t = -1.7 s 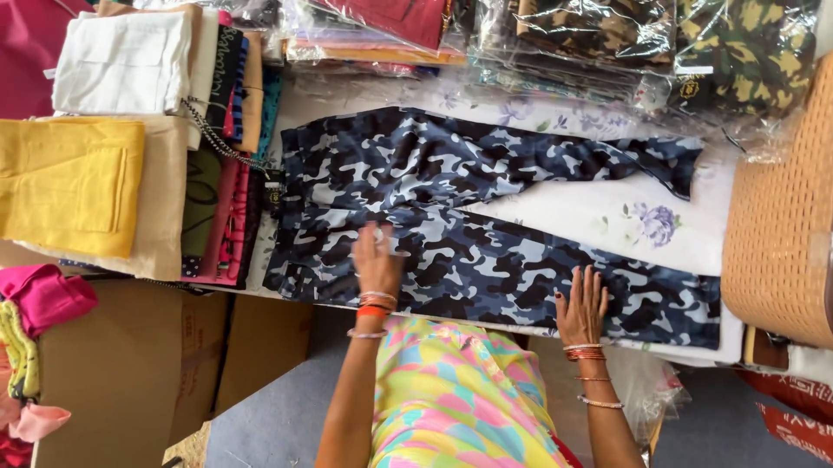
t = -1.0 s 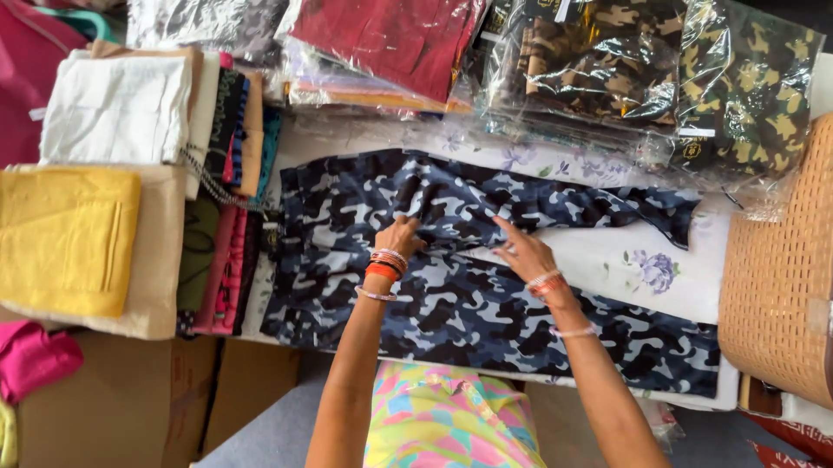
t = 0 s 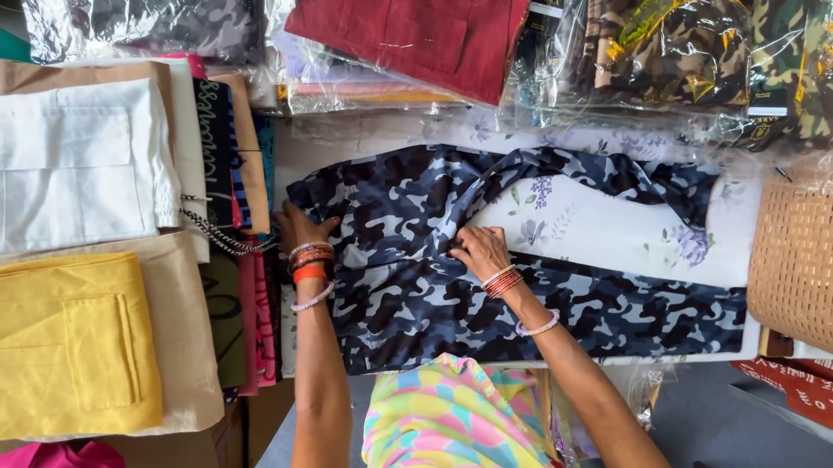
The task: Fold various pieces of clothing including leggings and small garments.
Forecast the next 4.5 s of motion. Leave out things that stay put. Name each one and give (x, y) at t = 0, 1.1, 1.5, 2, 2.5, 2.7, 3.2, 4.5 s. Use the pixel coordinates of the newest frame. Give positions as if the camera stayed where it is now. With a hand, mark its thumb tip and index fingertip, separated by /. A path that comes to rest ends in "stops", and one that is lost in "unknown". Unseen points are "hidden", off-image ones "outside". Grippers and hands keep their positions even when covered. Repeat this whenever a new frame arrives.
blue camouflage leggings: (442, 273) (462, 248) (473, 259) (485, 256) (485, 256) (485, 256) (478, 259) (466, 254)
left hand: (336, 218)/(283, 203) (363, 272)/(332, 253) (329, 326)/(300, 321) (370, 299)/(352, 278) (411, 295)/(378, 267) (419, 307)/(386, 271) (311, 324)/(271, 339) (406, 258)/(389, 229)
right hand: (451, 252)/(460, 241) (447, 286)/(449, 261) (536, 337)/(547, 307) (487, 333)/(501, 297) (693, 301)/(723, 284) (698, 297)/(729, 279) (704, 332)/(732, 344) (636, 288)/(670, 267)

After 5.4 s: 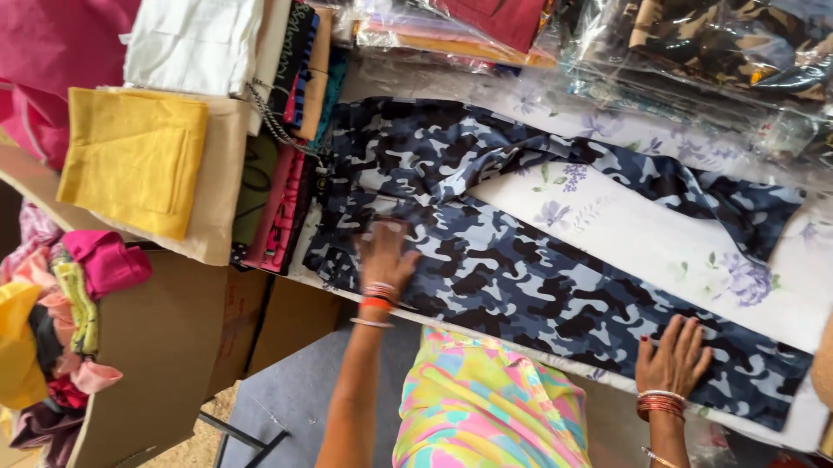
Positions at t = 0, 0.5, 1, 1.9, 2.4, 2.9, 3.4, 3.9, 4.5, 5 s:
blue camouflage leggings: (495, 247) (495, 247) (501, 255) (512, 242) (517, 281) (509, 298) (520, 298) (536, 308) (536, 308) (523, 293)
left hand: (412, 254)/(398, 225) (364, 238)/(340, 216) (378, 154)/(386, 132) (361, 133)/(348, 130) (306, 272)/(302, 258) (289, 267)/(284, 256) (305, 267)/(283, 251) (377, 256)/(371, 237) (454, 230)/(446, 213) (452, 193)/(448, 187)
right hand: (651, 338)/(691, 319) (721, 369)/(774, 372) (724, 266)/(752, 247) (750, 266)/(756, 247) (774, 384)/(787, 358) (735, 434)/(761, 420) (753, 410)/(781, 410) (651, 355)/(676, 343) (734, 353)/(781, 347) (751, 366)/(756, 344)

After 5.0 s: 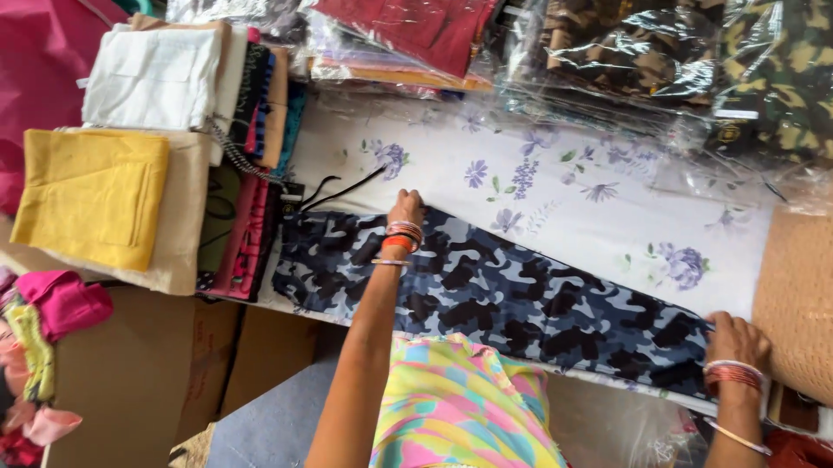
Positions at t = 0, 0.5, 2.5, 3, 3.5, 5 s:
blue camouflage leggings: (495, 289) (470, 280) (520, 301) (519, 310) (513, 355) (513, 279)
left hand: (422, 207)/(418, 201) (402, 213)/(398, 201) unknown
right hand: (711, 342)/(712, 321) (689, 312)/(698, 300) (715, 384)/(752, 392) (760, 402)/(776, 379) (800, 397)/(814, 394) (758, 352)/(776, 348)

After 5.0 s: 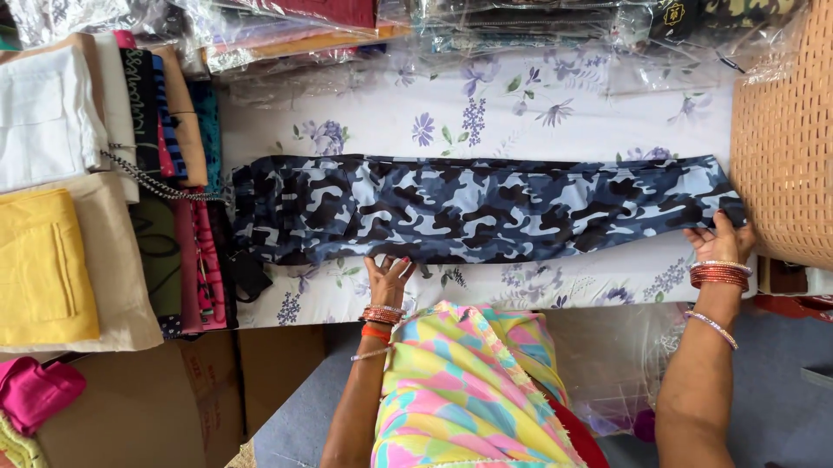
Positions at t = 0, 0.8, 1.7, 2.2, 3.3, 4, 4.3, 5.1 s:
blue camouflage leggings: (475, 208) (471, 211) (472, 226) (483, 222) (473, 213) stops
left hand: (405, 262)/(383, 248) (396, 257)/(375, 258) (403, 281)/(392, 281) (439, 182)/(437, 166) (452, 206)/(436, 167) (465, 225)/(452, 191) (447, 243)/(439, 209) (337, 203)/(307, 180)
right hand: (716, 212)/(732, 203) (707, 216)/(729, 206) (710, 249)/(750, 250) (649, 189)/(653, 181) (642, 198)/(670, 174) (560, 217)/(590, 184) (650, 223)/(685, 204) (619, 198)/(651, 175)

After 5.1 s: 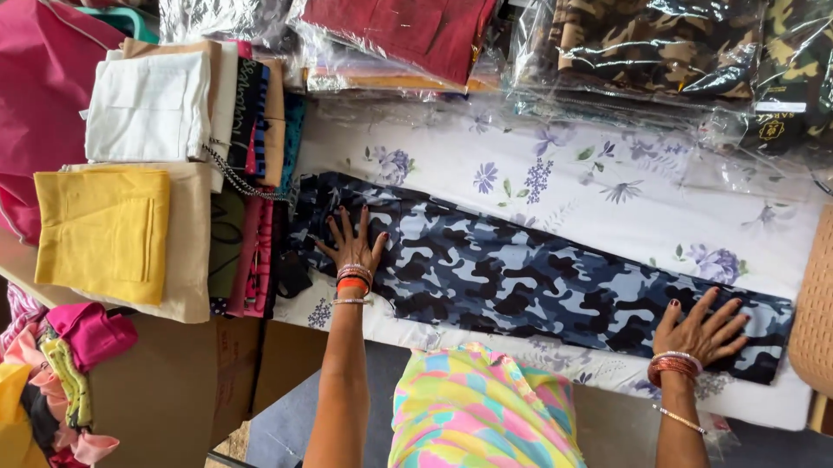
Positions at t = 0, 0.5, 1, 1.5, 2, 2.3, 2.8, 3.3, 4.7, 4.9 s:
blue camouflage leggings: (521, 276) (521, 276) (521, 276) (521, 276) (521, 276) (521, 276) (521, 276) (521, 276) (521, 276) (498, 269)
left hand: (386, 237)/(365, 209) (407, 227)/(385, 199) (369, 199)/(348, 175) (438, 313)/(434, 282) (419, 329)/(420, 317) (407, 332)/(420, 324) (439, 353)/(456, 334) (438, 351)/(458, 335) (348, 192)/(367, 166) (339, 192)/(353, 170)
right hand: (673, 304)/(716, 288) (670, 299)/(715, 287) (657, 283)/(710, 278) (647, 307)/(695, 295) (588, 310)/(624, 289) (471, 317)/(469, 287) (453, 321)/(444, 291) (483, 269)/(484, 237) (695, 307)/(714, 278) (716, 307)/(717, 281)

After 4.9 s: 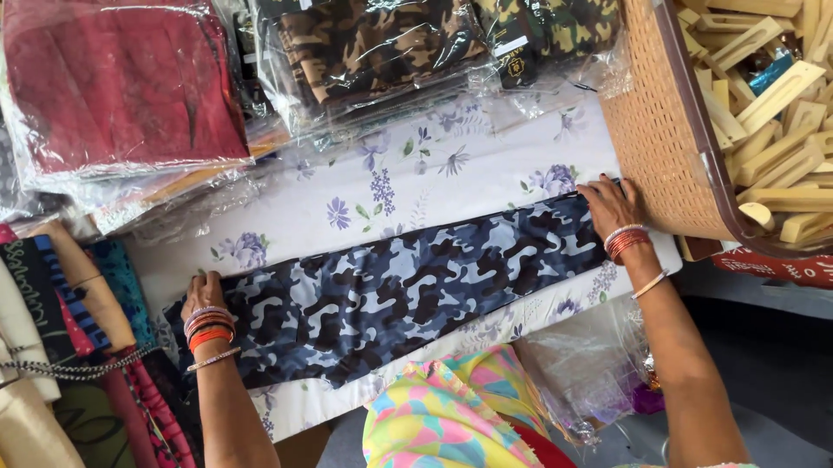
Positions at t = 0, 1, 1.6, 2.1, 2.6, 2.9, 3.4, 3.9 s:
blue camouflage leggings: (404, 289) (377, 236) (394, 271) (400, 298) (412, 300) stops
left hand: (217, 303)/(218, 274) (109, 293)/(107, 282) (212, 398)/(217, 379) (233, 416)/(245, 402) (407, 342)/(410, 313) (406, 347)/(409, 318) (335, 272)/(309, 252) (321, 286)/(289, 267)
right hand: (589, 206)/(578, 185) (617, 137)/(626, 125) (613, 209)/(615, 197) (620, 251)/(616, 234) (481, 269)/(485, 233) (588, 217)/(609, 188) (574, 209)/(596, 179) (572, 200)/(595, 172)

